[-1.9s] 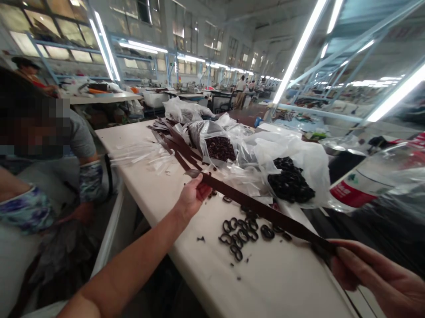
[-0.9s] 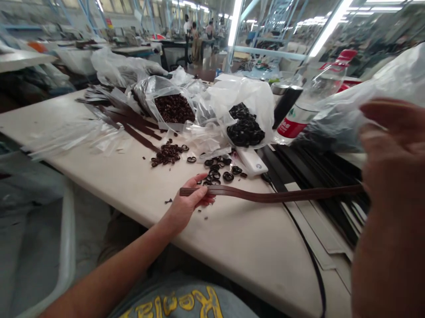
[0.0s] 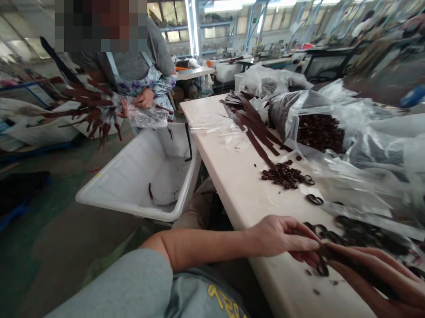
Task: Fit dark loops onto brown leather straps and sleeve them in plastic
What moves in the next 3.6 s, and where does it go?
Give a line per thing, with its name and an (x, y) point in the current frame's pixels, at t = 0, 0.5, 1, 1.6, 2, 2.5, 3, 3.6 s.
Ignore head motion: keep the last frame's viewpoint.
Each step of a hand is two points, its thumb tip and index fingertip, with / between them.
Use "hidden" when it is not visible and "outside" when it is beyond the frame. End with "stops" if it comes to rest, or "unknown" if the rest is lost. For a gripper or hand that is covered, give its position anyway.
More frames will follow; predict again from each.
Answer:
brown leather strap: (372, 278) outside outside outside outside outside hidden hidden
small dark brown loop: hidden hidden hidden hidden hidden (324, 190) (333, 238) (324, 250)
left hand: (328, 248)/(320, 237) (315, 248)/(297, 248) (314, 252)/(301, 253) (306, 241)/(308, 243) (293, 179)/(293, 176) (324, 192)/(319, 188) (339, 247)/(330, 230) (322, 254)/(320, 243)

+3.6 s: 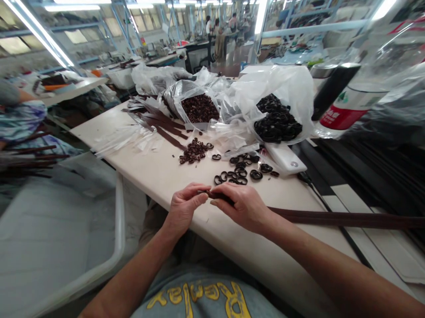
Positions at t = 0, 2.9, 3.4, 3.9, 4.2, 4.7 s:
brown leather strap: (315, 217) (187, 196) (240, 164) (293, 130) (326, 110) (318, 116)
left hand: (207, 195)/(206, 189) (171, 213)/(180, 192) (170, 226)/(169, 192) (193, 181)/(192, 167) (199, 166)/(192, 173) (185, 141)/(184, 143)

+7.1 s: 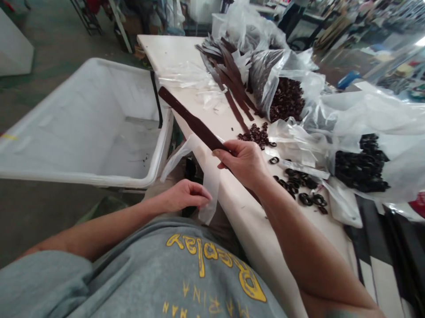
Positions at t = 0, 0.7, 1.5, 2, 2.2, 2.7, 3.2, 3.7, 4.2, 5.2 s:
brown leather strap: (232, 163) (244, 187) (242, 212) (241, 216) (241, 210) (222, 194) (214, 171) (218, 165) (215, 183) (218, 204)
clear plastic sleeve: (203, 172) (175, 153) (178, 161) (175, 160) (175, 160) (189, 169) (186, 138) (197, 135) (192, 157) (212, 192)
left hand: (207, 203)/(211, 202) (181, 162)/(181, 163) (184, 162)/(184, 164) (182, 159)/(181, 167) (184, 161)/(182, 166) (203, 179)/(203, 179) (207, 164)/(206, 162) (204, 144)/(209, 144) (187, 144)/(194, 142) (216, 177)/(221, 176)
right hand: (214, 152)/(214, 156) (231, 181)/(232, 192) (231, 209)/(236, 221) (230, 213)/(235, 225) (231, 209)/(235, 221) (215, 195)/(216, 204) (212, 178)/(214, 192) (215, 167)/(216, 182) (213, 186)/(211, 197) (215, 197)/(216, 209)

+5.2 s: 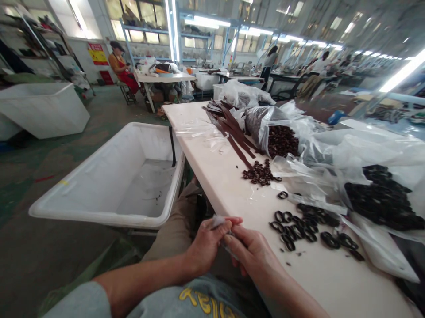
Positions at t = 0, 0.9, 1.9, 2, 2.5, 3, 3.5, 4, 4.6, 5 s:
brown leather strap: (229, 243) (239, 240) outside outside outside outside outside outside outside outside
clear plastic sleeve: (222, 230) (228, 228) hidden outside (421, 300) outside (421, 311) outside outside outside
small dark brown loop: hidden hidden hidden hidden hidden hidden (259, 179) (291, 232) (293, 246) (297, 260)
left hand: (225, 214)/(230, 213) (211, 203)/(213, 203) (342, 265)/(321, 235) (331, 259)/(311, 228) (312, 256)/(294, 220) (281, 214)/(282, 214) (260, 183)/(262, 181) (294, 241)/(291, 228) (294, 257)/(295, 243) (300, 271)/(303, 263)
right hand: (226, 235)/(229, 250) (240, 240)/(244, 259) outside (373, 286)/(368, 268) (304, 261)/(298, 251) (308, 262)/(298, 262) (306, 259)/(301, 260) (319, 257)/(312, 256) (312, 263)/(306, 264) (303, 264)/(300, 271)

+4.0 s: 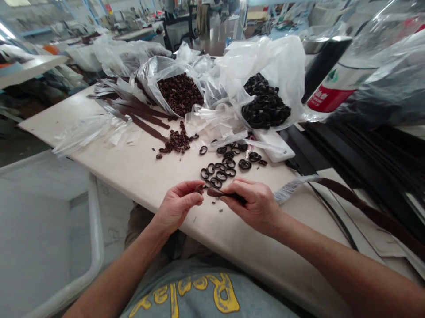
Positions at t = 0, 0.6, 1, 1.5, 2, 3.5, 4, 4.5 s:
brown leather strap: (315, 179) (317, 181) (317, 183) (317, 191) (320, 199) (233, 215) (208, 200) (177, 160)
clear plastic sleeve: (291, 187) (291, 189) (289, 191) (292, 196) (297, 205) hidden (185, 202) (143, 168)
small dark brown loop: (201, 189) (206, 200) (212, 211) (198, 207) (211, 215) hidden hidden hidden
left hand: (203, 197)/(202, 184) (208, 210)/(207, 196) (216, 218)/(217, 209) (201, 214)/(201, 207) (211, 220)/(216, 214) (218, 221)/(212, 213) (106, 228)/(114, 215) (48, 180)/(60, 174)
right hand: (223, 196)/(221, 197) (221, 205)/(220, 208) (217, 210)/(220, 215) (218, 215)/(216, 207) (216, 217)/(224, 221) (224, 218)/(219, 217) unknown

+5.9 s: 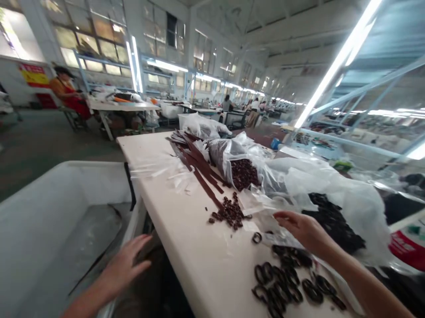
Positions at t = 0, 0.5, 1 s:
brown leather strap: (207, 168) (201, 164) (195, 160)
right hand: (276, 219)/(273, 218) (211, 182)/(213, 178) (211, 173)/(213, 172)

